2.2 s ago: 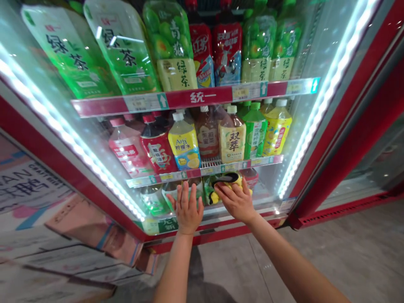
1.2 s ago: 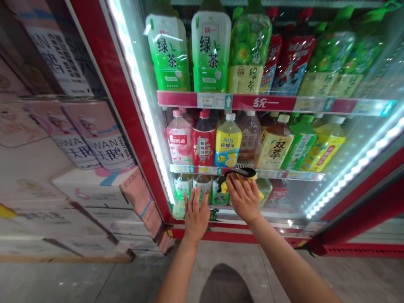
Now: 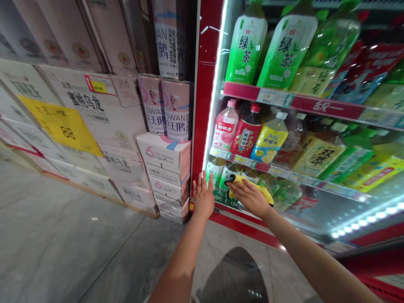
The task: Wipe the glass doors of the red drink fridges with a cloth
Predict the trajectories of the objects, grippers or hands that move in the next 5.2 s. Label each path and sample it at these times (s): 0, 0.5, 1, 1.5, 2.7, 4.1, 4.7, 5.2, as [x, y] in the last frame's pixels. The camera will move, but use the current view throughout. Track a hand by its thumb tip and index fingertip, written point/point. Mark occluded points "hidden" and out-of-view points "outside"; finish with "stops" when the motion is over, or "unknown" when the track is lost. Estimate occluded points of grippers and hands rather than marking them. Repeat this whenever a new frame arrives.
yellow cloth with black trim: [249, 189] [240, 183] [260, 183] [255, 180] [218, 189] [230, 196] [246, 206] [267, 213]
left hand: [209, 195]/[211, 174] [203, 198]/[202, 178] [213, 201]/[212, 178] [210, 193]/[209, 173] [187, 207]/[191, 189] [203, 209]/[209, 192] [220, 211]/[229, 195] [233, 213]/[243, 198]
right hand: [237, 193]/[224, 187] [229, 190]/[217, 183] [248, 189]/[237, 181] [245, 187]/[235, 180] [207, 191]/[196, 185] [225, 202]/[218, 191] [239, 210]/[233, 199] [259, 216]/[257, 202]

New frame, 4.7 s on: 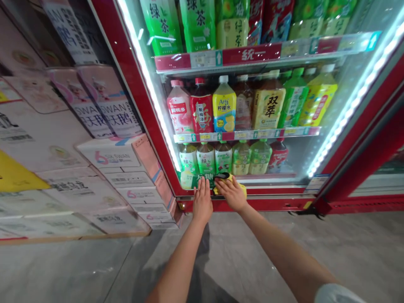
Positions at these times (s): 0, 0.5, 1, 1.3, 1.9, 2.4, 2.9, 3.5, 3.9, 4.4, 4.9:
yellow cloth with black trim: [229, 183] [250, 182] [267, 183] [271, 180] [287, 178] [302, 176] [285, 175] [263, 173] [276, 189] [269, 189] [264, 190]
left hand: [206, 199]/[208, 179] [219, 194]/[221, 175] [222, 194]/[225, 176] [230, 194]/[236, 176] [237, 193]/[244, 178] [244, 190]/[254, 175] [241, 188]/[249, 173] [222, 193]/[228, 176] [214, 195]/[220, 178] [213, 196]/[219, 179] [211, 197]/[218, 181]
right hand: [224, 190]/[214, 181] [244, 188]/[237, 175] [262, 181]/[276, 170] [269, 179]/[284, 169] unknown

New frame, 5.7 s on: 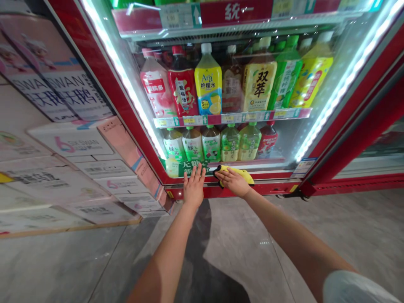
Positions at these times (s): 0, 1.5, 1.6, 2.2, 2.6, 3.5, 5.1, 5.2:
yellow cloth with black trim: [233, 176] [286, 171] [278, 173] [247, 175] [257, 174] [253, 172] [258, 172] [263, 172]
left hand: [199, 186]/[205, 169] [212, 180]/[221, 164] [213, 181]/[223, 166] [219, 180]/[230, 165] [220, 178]/[232, 163] [218, 176]/[228, 160] stops
right hand: [225, 182]/[216, 177] [282, 170]/[288, 156] [276, 171]/[289, 159] [257, 171]/[270, 160] [263, 171]/[276, 163] [255, 169]/[264, 163] [268, 160]/[274, 159] [271, 159]/[277, 158]

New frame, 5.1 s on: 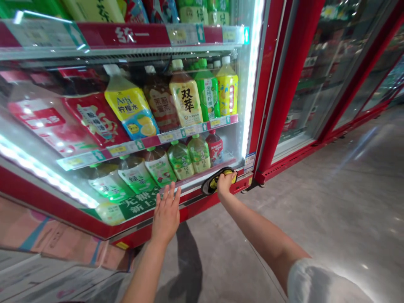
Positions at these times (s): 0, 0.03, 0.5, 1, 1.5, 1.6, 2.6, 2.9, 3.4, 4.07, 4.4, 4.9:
yellow cloth with black trim: [219, 181] [223, 180] [225, 173] [228, 163] [245, 142] [247, 141] [262, 51] outside outside outside outside outside
left hand: [174, 206]/[180, 186] [174, 206]/[181, 185] [173, 209]/[181, 189] [188, 201]/[195, 183] [206, 188]/[217, 171] [215, 181]/[227, 164] [243, 88]/[248, 44] [239, 49]/outside [237, 46]/outside [235, 42]/outside [237, 40]/outside [241, 38]/outside

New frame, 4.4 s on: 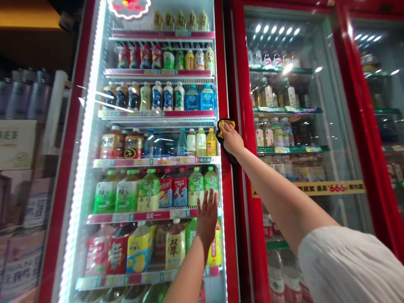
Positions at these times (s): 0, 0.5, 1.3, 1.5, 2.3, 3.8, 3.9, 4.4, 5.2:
yellow cloth with black trim: [227, 136] [231, 179] [238, 253] [241, 282] outside [266, 210] [265, 204] [258, 156] [258, 175]
left hand: [218, 223]/[219, 195] [219, 225]/[220, 198] [227, 283]/[224, 248] [227, 300]/[224, 263] outside [263, 285]/[269, 257] [263, 277]/[271, 249] [259, 238]/[265, 216] [257, 246]/[267, 225]
right hand: [226, 137]/[220, 127] [233, 185]/[223, 174] [241, 268]/[231, 251] [243, 300]/[232, 280] outside [270, 222]/[254, 215] [270, 214]/[252, 208] [259, 159]/[246, 152] [258, 187]/[249, 179]

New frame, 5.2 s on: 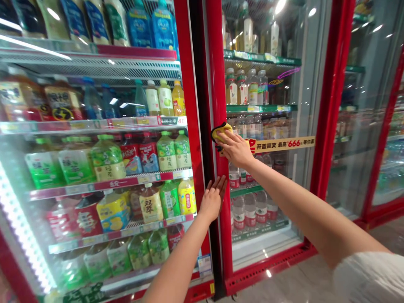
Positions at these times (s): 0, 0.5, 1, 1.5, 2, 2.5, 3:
yellow cloth with black trim: [223, 137] [231, 172] [237, 206] [239, 242] [244, 274] [244, 287] [233, 285]
left hand: [220, 197]/[229, 181] [218, 212]/[226, 195] [216, 208]/[226, 193] [228, 229]/[234, 216] [232, 245]/[237, 229] stops
right hand: [223, 149]/[216, 141] [232, 182]/[223, 178] [233, 217]/[225, 212] [234, 253]/[227, 247] [235, 277]/[229, 277] [241, 285]/[233, 282] [244, 274]/[241, 266]

